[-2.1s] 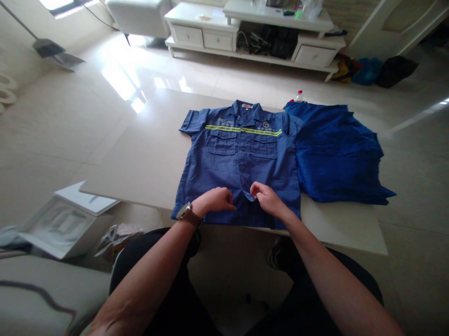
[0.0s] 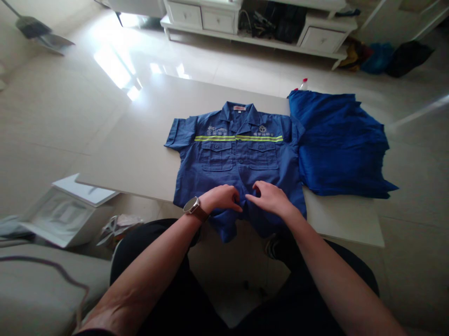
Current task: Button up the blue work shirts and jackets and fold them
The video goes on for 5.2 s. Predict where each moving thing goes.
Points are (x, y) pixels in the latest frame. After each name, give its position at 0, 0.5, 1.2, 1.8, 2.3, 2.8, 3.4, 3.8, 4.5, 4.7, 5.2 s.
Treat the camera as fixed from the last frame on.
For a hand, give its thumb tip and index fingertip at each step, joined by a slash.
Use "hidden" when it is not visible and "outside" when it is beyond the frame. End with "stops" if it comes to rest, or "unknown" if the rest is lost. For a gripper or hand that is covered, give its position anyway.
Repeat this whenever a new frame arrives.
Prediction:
blue short-sleeved work shirt with yellow reflective stripe: (238, 172) (236, 175) (236, 177) (237, 176) (238, 176) (237, 176) (239, 177) (237, 182) (238, 189) (239, 189) (241, 191)
left hand: (239, 212)/(238, 206) (242, 191)/(237, 187) (238, 190)/(240, 190) (239, 191)/(245, 178) (238, 191)/(243, 179) (240, 191)/(246, 178) (236, 195)/(241, 186) (242, 189)/(237, 185) (237, 184)/(239, 188) (238, 184)/(240, 188) (237, 191)/(243, 190)
right hand: (248, 197)/(252, 194) (250, 189)/(242, 188) (245, 187)/(241, 187) (246, 186)/(243, 184) (247, 185)/(246, 185) (241, 182)/(244, 186) (256, 175)/(257, 175) (247, 183)/(245, 184) (246, 180)/(245, 180) (247, 179)/(244, 181) (257, 178)/(256, 179)

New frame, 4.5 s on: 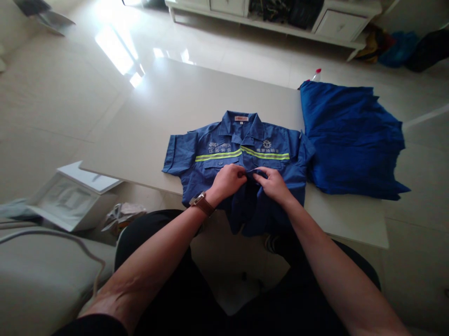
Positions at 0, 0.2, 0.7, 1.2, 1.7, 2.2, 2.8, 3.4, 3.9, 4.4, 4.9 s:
blue short-sleeved work shirt with yellow reflective stripe: (243, 183) (244, 183) (246, 186) (245, 194) (247, 197) (248, 198) (240, 201) (228, 159) (222, 139) (233, 127) (237, 129)
left hand: (243, 178)/(244, 182) (243, 178)/(245, 182) (242, 186)/(248, 185) (243, 180)/(239, 176) (244, 180)/(246, 182) (244, 184)/(249, 184) (227, 184)/(225, 170) (217, 139)/(211, 125) (215, 147)/(210, 136) (221, 185)/(224, 168) (228, 185)/(233, 175)
right hand: (252, 174)/(250, 175) (253, 173)/(250, 175) (264, 173)/(262, 174) (257, 181)/(255, 178) (254, 177)/(250, 176) (257, 173)/(254, 175) (262, 179)/(262, 173) (248, 138)/(252, 128) (250, 162)/(255, 148) (244, 189)/(246, 174) (239, 186)/(238, 176)

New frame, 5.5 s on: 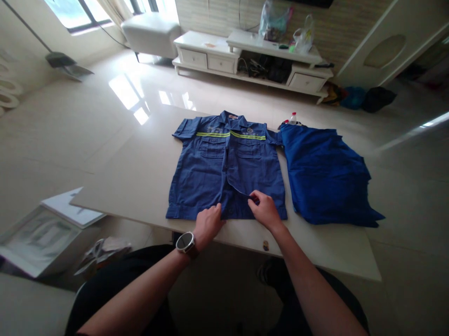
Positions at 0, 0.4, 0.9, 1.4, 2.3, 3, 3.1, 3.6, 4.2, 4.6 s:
left hand: (224, 220)/(221, 213) (222, 204)/(222, 206) (225, 202)/(217, 201) (233, 203)/(229, 197) (235, 207)/(235, 201) (236, 201)/(228, 198) (236, 201)/(228, 198) (237, 204)/(227, 196) (233, 206)/(224, 197) (233, 209)/(224, 195)
right hand: (250, 199)/(249, 201) (256, 204)/(255, 206) (253, 202)/(250, 203) (245, 202)/(245, 202) (240, 205)/(241, 205) (239, 205)/(240, 209) (239, 204)/(240, 208) (236, 201)/(240, 204) (236, 202)/(238, 206) (237, 204)/(238, 208)

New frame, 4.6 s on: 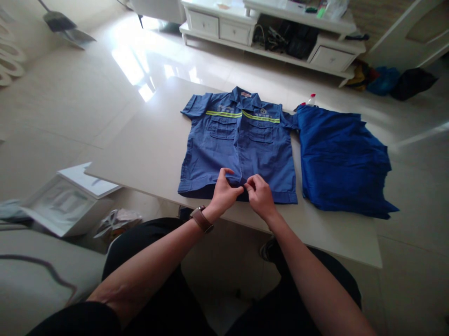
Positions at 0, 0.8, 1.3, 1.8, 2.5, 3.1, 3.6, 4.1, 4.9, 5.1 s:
blue short-sleeved work shirt with yellow reflective stripe: (239, 145) (238, 145) (237, 145) (238, 146) (241, 152) (240, 153) (238, 157) stops
left hand: (243, 189)/(234, 174) (240, 189)/(233, 175) (240, 188)/(233, 176) (242, 190)/(237, 176) (244, 215)/(243, 214) (238, 188)/(246, 184) (232, 190)/(234, 185) (240, 185)/(244, 184) stops
right hand: (247, 184)/(248, 188) (242, 182)/(246, 186) (241, 181)/(246, 186) (244, 181)/(248, 186) (246, 188)/(247, 190) (249, 190)/(249, 177) (249, 195)/(245, 189) (249, 193)/(245, 187) (250, 185)/(247, 184) (250, 185)/(245, 185)

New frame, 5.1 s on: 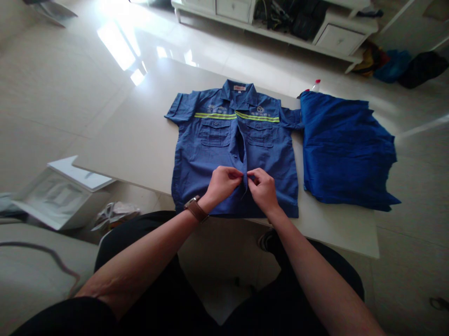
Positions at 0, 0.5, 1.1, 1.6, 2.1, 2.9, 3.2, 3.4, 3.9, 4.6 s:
blue short-sleeved work shirt with yellow reflective stripe: (237, 149) (236, 150) (236, 154) (236, 166) (236, 168) (237, 169) (238, 168) (238, 167) (244, 165) (239, 164)
left hand: (241, 179)/(245, 178) (243, 175)/(239, 174) (243, 188)/(242, 176) (235, 183)/(237, 178) (234, 180)/(235, 181) (237, 175)/(241, 176) (237, 173)/(241, 175) (239, 172)/(242, 173) (253, 172)/(252, 167) (247, 173)/(247, 167)
right hand: (249, 177)/(244, 177) (245, 177)/(244, 178) (248, 172)/(251, 176) (243, 185)/(244, 181) (239, 190)/(240, 181) (248, 175)/(243, 174) (247, 174)/(245, 174) (248, 174)/(245, 174) (257, 173)/(255, 175) (251, 170)/(250, 173)

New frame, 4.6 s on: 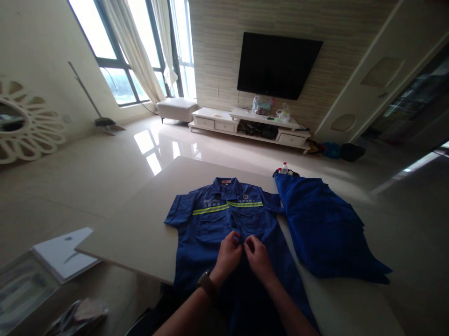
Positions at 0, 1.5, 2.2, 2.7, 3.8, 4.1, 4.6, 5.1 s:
blue short-sleeved work shirt with yellow reflective stripe: (234, 238) (229, 240) (230, 239) (230, 239) (233, 251) stops
left hand: (241, 246)/(241, 240) (237, 240)/(234, 245) (241, 241)/(235, 242) (238, 246)/(235, 249) (238, 265)/(239, 270) (231, 246)/(232, 239) (231, 244)/(234, 243) (234, 239)/(237, 240)
right hand: (245, 243)/(244, 247) (240, 240)/(239, 243) stops

